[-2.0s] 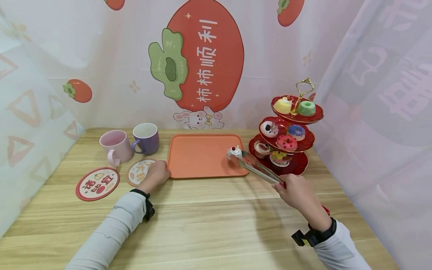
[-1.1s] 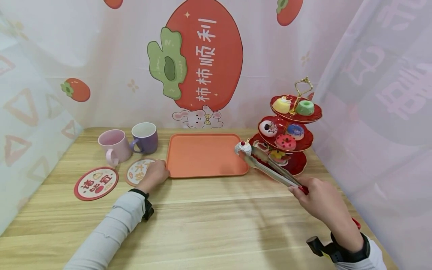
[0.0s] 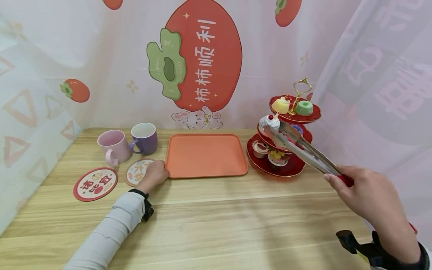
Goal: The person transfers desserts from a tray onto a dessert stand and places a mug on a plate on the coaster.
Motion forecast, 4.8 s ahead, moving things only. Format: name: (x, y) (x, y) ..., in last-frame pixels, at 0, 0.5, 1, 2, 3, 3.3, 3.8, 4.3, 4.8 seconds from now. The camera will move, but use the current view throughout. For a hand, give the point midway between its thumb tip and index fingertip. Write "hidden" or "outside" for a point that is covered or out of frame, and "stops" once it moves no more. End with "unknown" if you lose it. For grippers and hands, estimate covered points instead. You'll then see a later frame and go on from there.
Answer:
white cherry-topped cake: (270, 123) (289, 108) (302, 108) (301, 107) (298, 113) stops
red-handled metal tongs: (311, 154) (328, 141) (342, 138) (343, 128) (342, 127) (341, 127) (336, 120) (302, 128) (278, 140)
right hand: (328, 176) (349, 163) (362, 157) (364, 148) (365, 148) (363, 146) (352, 140) (317, 148) (291, 158)

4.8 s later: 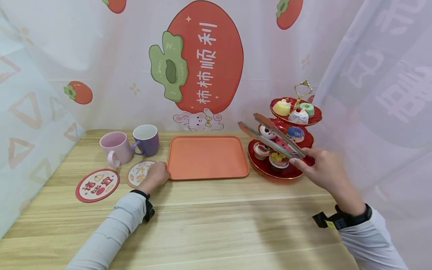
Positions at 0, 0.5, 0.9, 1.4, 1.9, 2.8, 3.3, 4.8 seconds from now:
red-handled metal tongs: (279, 142) (260, 153) (248, 157) (236, 160) (228, 159) (224, 159) (224, 160) (228, 163)
left hand: (163, 174) (163, 174) (163, 174) (163, 174) (162, 174) (162, 174) (163, 174) (178, 192)
right hand: (292, 160) (272, 169) (257, 172) (244, 171) (235, 169) (230, 171) (230, 172) (228, 191)

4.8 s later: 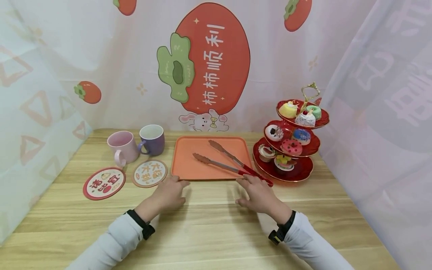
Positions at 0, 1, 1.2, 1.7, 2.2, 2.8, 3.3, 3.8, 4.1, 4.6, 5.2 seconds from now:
orange-rimmed round coaster: (150, 173) (150, 173) (150, 173) (150, 173) (152, 173) (151, 173) (153, 174) (153, 174) (155, 172) (157, 168) (182, 181)
left hand: (183, 192) (180, 196) (169, 184) (146, 173) (144, 174) (135, 173) (136, 169) (135, 168) (137, 166) (140, 161) (166, 171)
right hand: (233, 192) (234, 209) (234, 210) (234, 212) (235, 214) stops

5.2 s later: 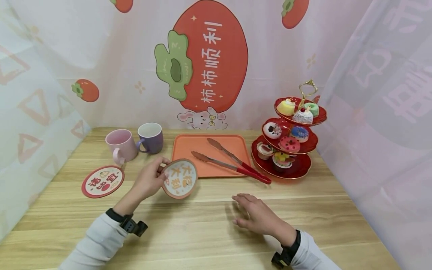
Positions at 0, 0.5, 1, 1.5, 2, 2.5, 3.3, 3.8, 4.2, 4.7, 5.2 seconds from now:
orange-rimmed round coaster: (180, 178) (200, 193) (217, 209) (218, 212) (227, 208) (258, 197) (312, 196) (326, 197) (323, 199) (318, 198) (316, 198)
left hand: (164, 169) (186, 184) (201, 198) (203, 204) (199, 202) (185, 199) (169, 200) (161, 201) stops
right hand: (230, 210) (228, 204) (227, 198) (228, 202) (236, 199) (269, 191) (325, 191) (340, 195) (336, 199) (329, 198) (326, 199)

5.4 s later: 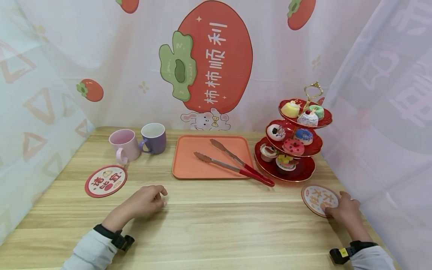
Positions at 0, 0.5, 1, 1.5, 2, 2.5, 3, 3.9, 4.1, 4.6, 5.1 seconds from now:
purple mug: (154, 139) (154, 139) (154, 139) (154, 139) (154, 139) (154, 139) (154, 139) (156, 140) (158, 140) (170, 144) (187, 156)
left hand: (162, 201) (162, 200) (157, 176) (147, 160) (139, 151) (139, 143) (142, 145) (142, 145) (143, 145) (151, 149) (166, 161)
right hand: (332, 202) (326, 204) (311, 201) (284, 202) (261, 213) (256, 218) (255, 219) (256, 218) (256, 220) (256, 219) (253, 217)

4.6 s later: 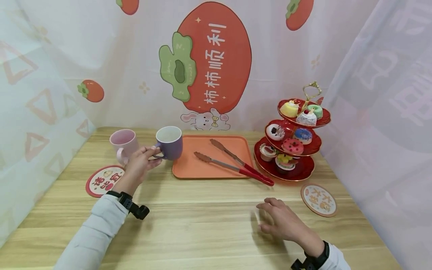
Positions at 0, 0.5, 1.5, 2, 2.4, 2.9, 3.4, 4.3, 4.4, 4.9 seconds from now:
purple mug: (169, 143) (187, 155) (216, 182) (228, 197) (235, 205) (238, 205) (242, 207) (268, 201) (270, 201) (287, 199)
left hand: (151, 149) (166, 161) (190, 186) (201, 198) (208, 205) (210, 206) (213, 204) (192, 197) (189, 196) (182, 194)
right hand: (255, 218) (253, 216) (244, 209) (239, 203) (233, 208) (236, 209) (238, 211) (265, 205) (268, 205) (285, 203)

